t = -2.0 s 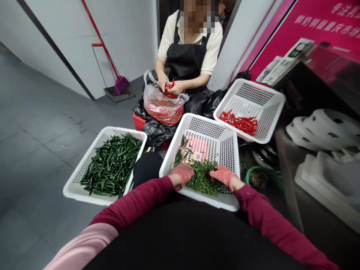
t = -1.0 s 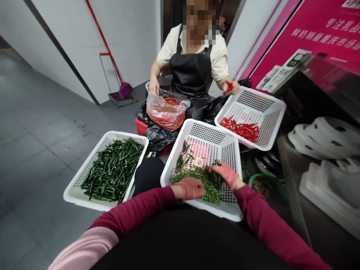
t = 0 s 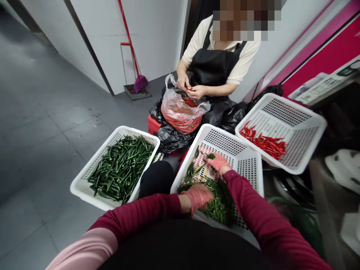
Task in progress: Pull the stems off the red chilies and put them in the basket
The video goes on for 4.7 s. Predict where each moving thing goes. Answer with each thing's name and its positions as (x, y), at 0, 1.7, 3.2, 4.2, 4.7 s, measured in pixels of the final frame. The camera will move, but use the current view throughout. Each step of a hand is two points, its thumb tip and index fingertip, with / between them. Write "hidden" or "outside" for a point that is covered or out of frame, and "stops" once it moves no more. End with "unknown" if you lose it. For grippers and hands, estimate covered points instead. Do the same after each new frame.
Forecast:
handful of green chilies: (211, 157) (209, 159) (225, 196) (233, 196) (164, 168)
right hand: (207, 161)/(207, 159) (205, 160)/(205, 159) (222, 184)/(220, 184) (225, 198)/(220, 191) (157, 164)/(158, 164)

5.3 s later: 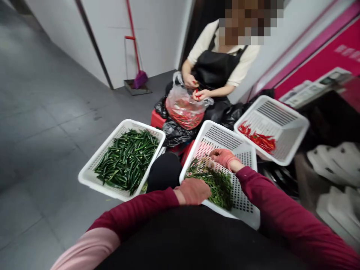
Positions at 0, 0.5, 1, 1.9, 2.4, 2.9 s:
few green chilies: hidden (204, 175) (241, 169) (247, 175) (236, 183) (231, 181)
left hand: (205, 196)/(204, 200) (108, 183)/(107, 184) (122, 171)/(119, 174) (251, 161)/(237, 171) (200, 174)/(198, 168) unknown
right hand: (212, 158)/(209, 157) (204, 177)/(202, 175) (238, 172)/(237, 167) (242, 176)/(234, 176) (232, 183)/(228, 182) (227, 181)/(224, 181)

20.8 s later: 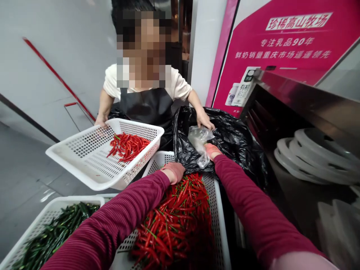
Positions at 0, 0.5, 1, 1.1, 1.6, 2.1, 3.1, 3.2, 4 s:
white perforated plastic basket: (177, 221) (177, 221) (177, 221) (177, 221) (172, 241) (169, 259) stops
clear plastic bag: (200, 143) (229, 133) (242, 150) hidden hidden hidden hidden hidden hidden
black plastic bag: hidden (216, 145) (240, 262) stops
right hand: (208, 150)/(209, 150) (227, 154)/(230, 152) (242, 169)/(241, 164) (243, 184)/(241, 176) outside/(211, 250) outside/(170, 269) (184, 263)/(188, 252) outside/(187, 265) outside

